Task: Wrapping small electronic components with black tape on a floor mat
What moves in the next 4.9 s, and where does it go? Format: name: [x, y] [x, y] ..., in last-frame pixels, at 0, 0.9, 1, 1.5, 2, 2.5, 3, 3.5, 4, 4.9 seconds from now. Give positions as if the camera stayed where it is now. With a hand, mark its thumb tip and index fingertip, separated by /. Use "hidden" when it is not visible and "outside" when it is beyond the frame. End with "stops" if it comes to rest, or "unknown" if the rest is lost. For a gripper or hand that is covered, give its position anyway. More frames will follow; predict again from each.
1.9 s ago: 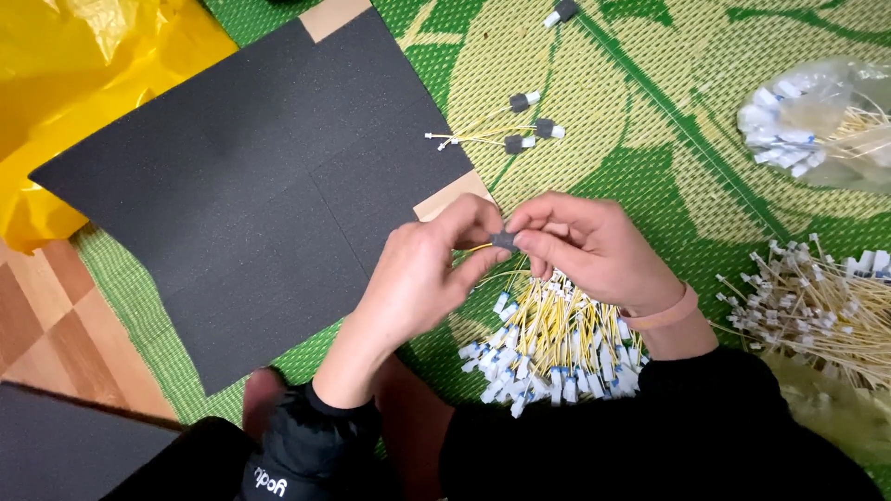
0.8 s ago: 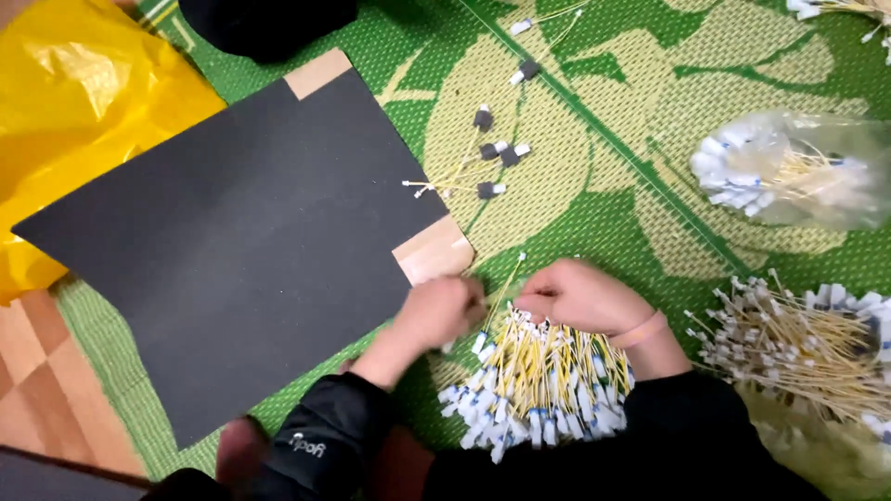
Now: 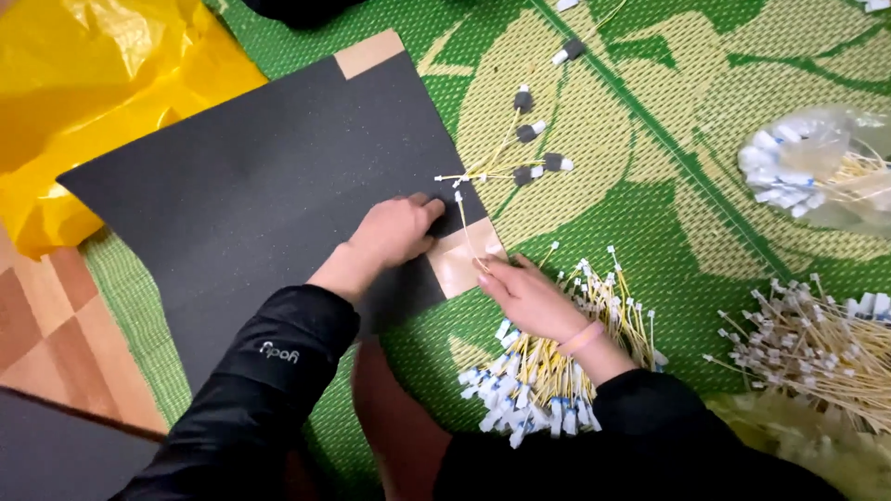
yellow wire with white connector: [468, 239] [541, 172] [530, 194] [550, 187] [500, 197] [484, 209] [481, 211] [477, 210] [473, 212] [470, 203]
black foam tape strip: [443, 220] [433, 202] [430, 252] [500, 254] [494, 252] [490, 256] [490, 258] [486, 260] [486, 260] [494, 239]
left hand: [429, 246]/[432, 217] [460, 242]/[468, 223] [476, 265]/[480, 220] [491, 263]/[487, 240] [495, 250]/[487, 251] [495, 246]/[482, 251] [498, 246]/[485, 254] [487, 238]/[476, 251] [491, 243]/[479, 253] [493, 244]/[482, 256]
right hand: [479, 282]/[475, 273] [539, 229]/[530, 197] [538, 230]/[534, 203] [538, 225]/[523, 227] [520, 253]/[504, 235] [524, 247]/[513, 251] [521, 248]/[513, 253] [518, 250]/[510, 251] [518, 249]/[509, 253] [512, 243]/[508, 240]

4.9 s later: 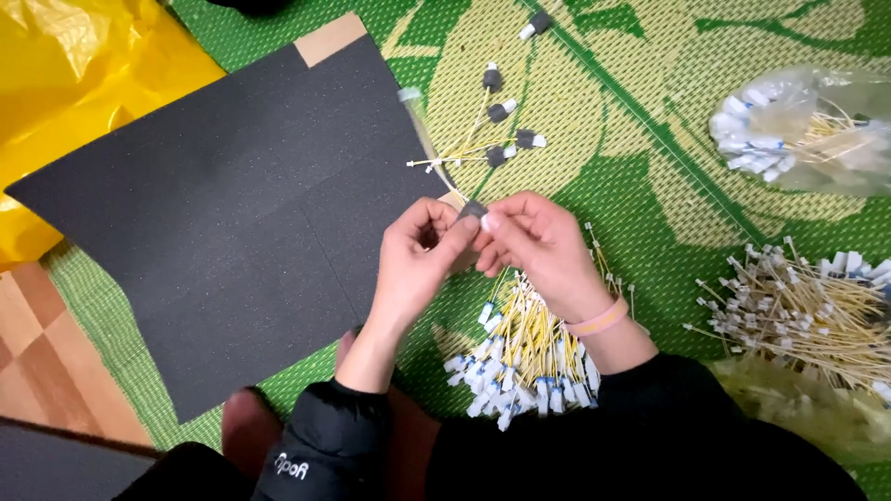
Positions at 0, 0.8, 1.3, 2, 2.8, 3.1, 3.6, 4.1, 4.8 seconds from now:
yellow wire with white connector: [445, 182] [417, 209] [447, 237] [435, 223] [453, 224] [446, 226] [459, 217] [453, 226] [468, 216]
black foam tape strip: [471, 217] [473, 203] [450, 200] [465, 213] [467, 199] [458, 185] [469, 177] [464, 180] [476, 184]
left hand: [469, 223]/[459, 236] [439, 224]/[442, 230] [445, 200]/[443, 196] [469, 215]/[466, 223] [461, 187]/[459, 193] [459, 181]/[447, 158] [472, 178]/[464, 192] [466, 175]/[470, 199] [477, 229]/[476, 198]
right hand: [489, 220]/[485, 218] [492, 228]/[482, 216] [483, 240]/[469, 221] [491, 213]/[477, 205] [487, 223]/[477, 204] [492, 220]/[481, 201] [501, 211]/[490, 195] [497, 219]/[485, 200] [507, 216]/[504, 190]

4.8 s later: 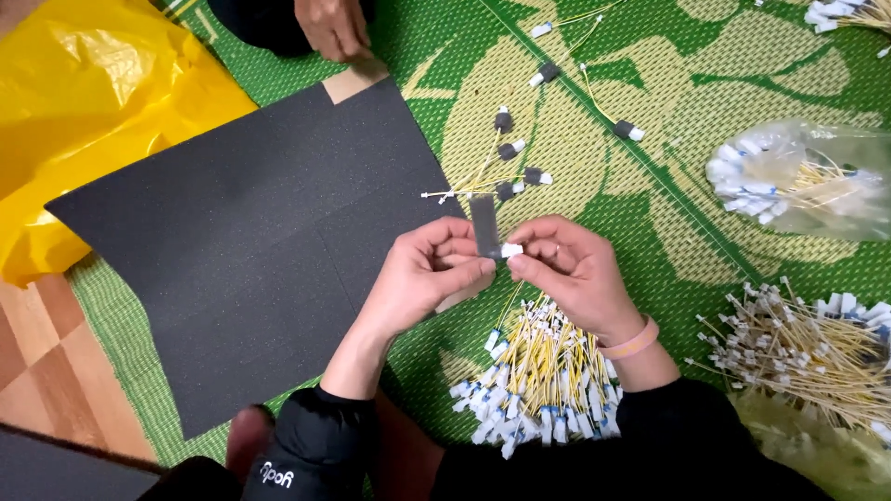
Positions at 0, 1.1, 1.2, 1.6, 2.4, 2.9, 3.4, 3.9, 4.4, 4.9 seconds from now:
yellow wire with white connector: [476, 257] [472, 264] [472, 266] [478, 265] [479, 276] [470, 255] [498, 166] [526, 232] stops
black foam tape strip: [484, 227] [489, 244] [491, 246] [491, 253] [503, 266] [479, 252] [505, 160] [550, 219] stops
yellow wire with white connector: hidden hidden hidden hidden hidden hidden hidden [474, 334] [470, 302] [483, 257]
black foam tape strip: hidden hidden hidden hidden hidden hidden hidden [426, 212] [392, 195] [375, 215]
left hand: [485, 273]/[484, 242] [493, 280]/[490, 238] [496, 281]/[493, 239] [492, 284]/[492, 248] [497, 284]/[497, 252] [460, 262]/[465, 251] [492, 175]/[489, 169] [409, 244]/[406, 209] [376, 194]/[381, 184] [364, 209]/[388, 214]
right hand: [514, 260]/[511, 235] [510, 264]/[506, 243] [510, 261]/[505, 244] [512, 266]/[503, 246] [519, 259]/[504, 252] [506, 255]/[498, 237] [488, 337]/[471, 326] [481, 335]/[476, 329] [477, 307]/[462, 273] [490, 274]/[475, 255]

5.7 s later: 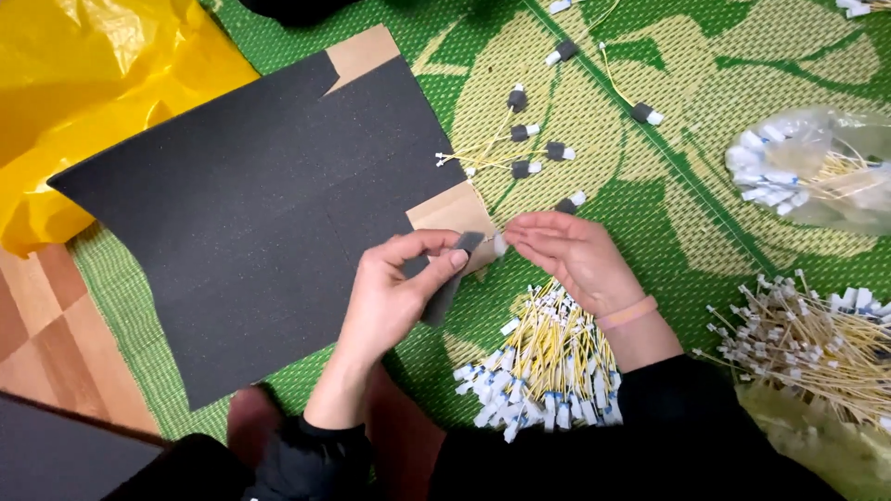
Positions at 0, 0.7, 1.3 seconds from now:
yellow wire with white connector: [487, 217] [500, 239] [491, 237]
black foam tape strip: [451, 276] [448, 257] [450, 219]
left hand: [467, 263]/[466, 247] [456, 241]/[446, 222] [472, 221]/[446, 188]
right hand: [530, 237]/[518, 216] [516, 273]/[515, 275] [507, 283]/[516, 278]

